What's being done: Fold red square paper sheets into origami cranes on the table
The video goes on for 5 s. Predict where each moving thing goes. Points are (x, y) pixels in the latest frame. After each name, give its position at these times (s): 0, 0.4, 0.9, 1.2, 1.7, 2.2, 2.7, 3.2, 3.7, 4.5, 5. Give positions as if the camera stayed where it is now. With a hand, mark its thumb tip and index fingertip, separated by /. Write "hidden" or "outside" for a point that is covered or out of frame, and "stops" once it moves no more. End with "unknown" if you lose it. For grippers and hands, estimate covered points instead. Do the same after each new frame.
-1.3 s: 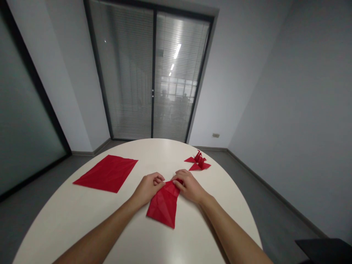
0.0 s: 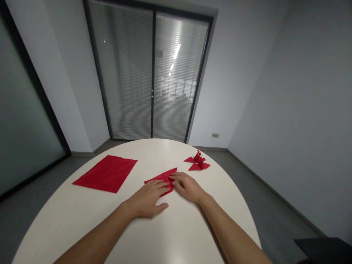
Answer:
partly folded red paper: (166, 179) (168, 191) (167, 187) (168, 186) (168, 182) (167, 178) (167, 179) (168, 179) (168, 178) (166, 180) (164, 182)
left hand: (167, 206)/(173, 189) (168, 204)/(173, 186) (171, 205)/(170, 183) (166, 209)/(171, 188) (163, 204)/(168, 187) (162, 186)/(164, 189) (162, 181)/(164, 179) (160, 186)/(167, 184) (169, 195)/(168, 182) (162, 189)/(158, 178) (164, 190)/(159, 176)
right hand: (175, 184)/(168, 178) (174, 189)/(168, 178) (173, 188)/(167, 179) (174, 189)/(169, 180) (173, 193)/(169, 186) (172, 188)/(172, 189) (174, 186)/(172, 187) (175, 186)/(168, 185) (173, 188)/(166, 185) (172, 192)/(168, 190) (171, 193)/(164, 182)

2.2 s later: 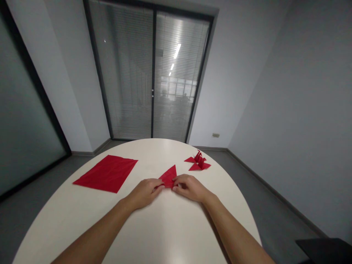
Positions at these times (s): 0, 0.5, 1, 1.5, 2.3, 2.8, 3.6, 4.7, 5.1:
left hand: (164, 186)/(166, 189) (163, 181)/(165, 179) (161, 186)/(169, 183) (170, 195)/(169, 182) (163, 189)/(159, 178) (165, 190)/(160, 175) (166, 189)/(163, 176) (162, 186)/(162, 178) (161, 186)/(166, 186)
right hand: (174, 188)/(173, 189) (176, 186)/(174, 187) (176, 186)/(169, 184) (175, 188)/(167, 185) (174, 192)/(169, 190) (172, 193)/(165, 182) (170, 189)/(169, 173) (169, 192)/(172, 173) (175, 184)/(173, 180)

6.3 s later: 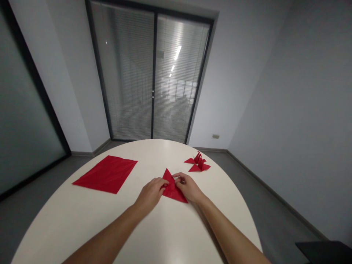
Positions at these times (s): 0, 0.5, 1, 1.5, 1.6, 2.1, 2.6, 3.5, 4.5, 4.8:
partly folded red paper: (172, 188) (172, 188) (168, 183) (166, 184) (167, 183) (168, 184) (165, 185) stops
left hand: (161, 188)/(169, 185) (163, 189)/(169, 184) (164, 180)/(164, 178) (160, 180)/(159, 182) (159, 180)/(159, 182) (158, 182)/(161, 174) (158, 180)/(161, 175) (161, 176)/(160, 176) (158, 176)/(159, 174) (157, 177)/(159, 174)

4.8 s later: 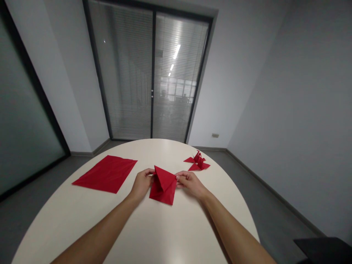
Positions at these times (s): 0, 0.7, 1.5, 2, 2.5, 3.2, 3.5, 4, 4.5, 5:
partly folded red paper: (164, 186) (167, 177) (168, 177) (166, 182) (168, 184) (169, 187) (174, 187) (167, 186) stops
left hand: (158, 176)/(159, 173) (162, 175)/(163, 177) (164, 174)/(164, 176) (156, 169)/(157, 170) (164, 179)/(157, 168) (162, 180)/(160, 170) (172, 196)/(173, 180) (171, 198)/(167, 180) (166, 193)/(167, 178) (159, 189)/(166, 178)
right hand: (176, 177)/(174, 177) (177, 173)/(175, 172) (176, 176)/(174, 171) (177, 176)/(174, 172) (177, 174)/(175, 173) (174, 176)/(174, 171) (175, 174)/(174, 173) (169, 187)/(166, 176) stops

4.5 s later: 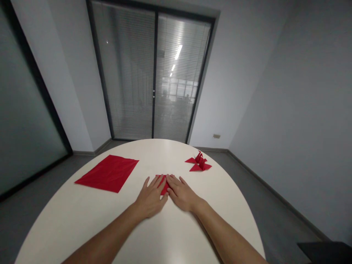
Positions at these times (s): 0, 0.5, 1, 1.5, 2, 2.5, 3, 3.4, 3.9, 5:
left hand: (166, 193)/(167, 178) (159, 189)/(166, 179) (158, 188)/(168, 180) (161, 189)/(168, 181) (161, 190)/(167, 185) (160, 185)/(162, 189) (157, 187)/(165, 181) (157, 187)/(167, 184) (162, 191)/(169, 188) (164, 199)/(171, 189)
right hand: (169, 188)/(165, 176) (171, 189)/(166, 178) (170, 195)/(167, 178) unknown

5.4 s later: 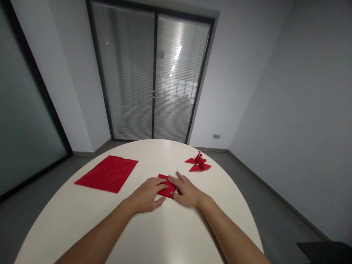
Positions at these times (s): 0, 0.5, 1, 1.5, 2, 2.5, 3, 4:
left hand: (164, 198)/(171, 188) (164, 198)/(171, 188) (164, 198)/(172, 186) (163, 198)/(171, 186) (162, 200)/(167, 186) (164, 194)/(167, 186) (163, 184)/(166, 182) (162, 188)/(167, 189)
right hand: (172, 194)/(166, 179) (173, 196)/(167, 182) (174, 188)/(168, 179) (174, 191)/(169, 186) (172, 191)/(171, 190) (171, 191)/(170, 194) (174, 189)/(169, 184) (178, 191)/(174, 196)

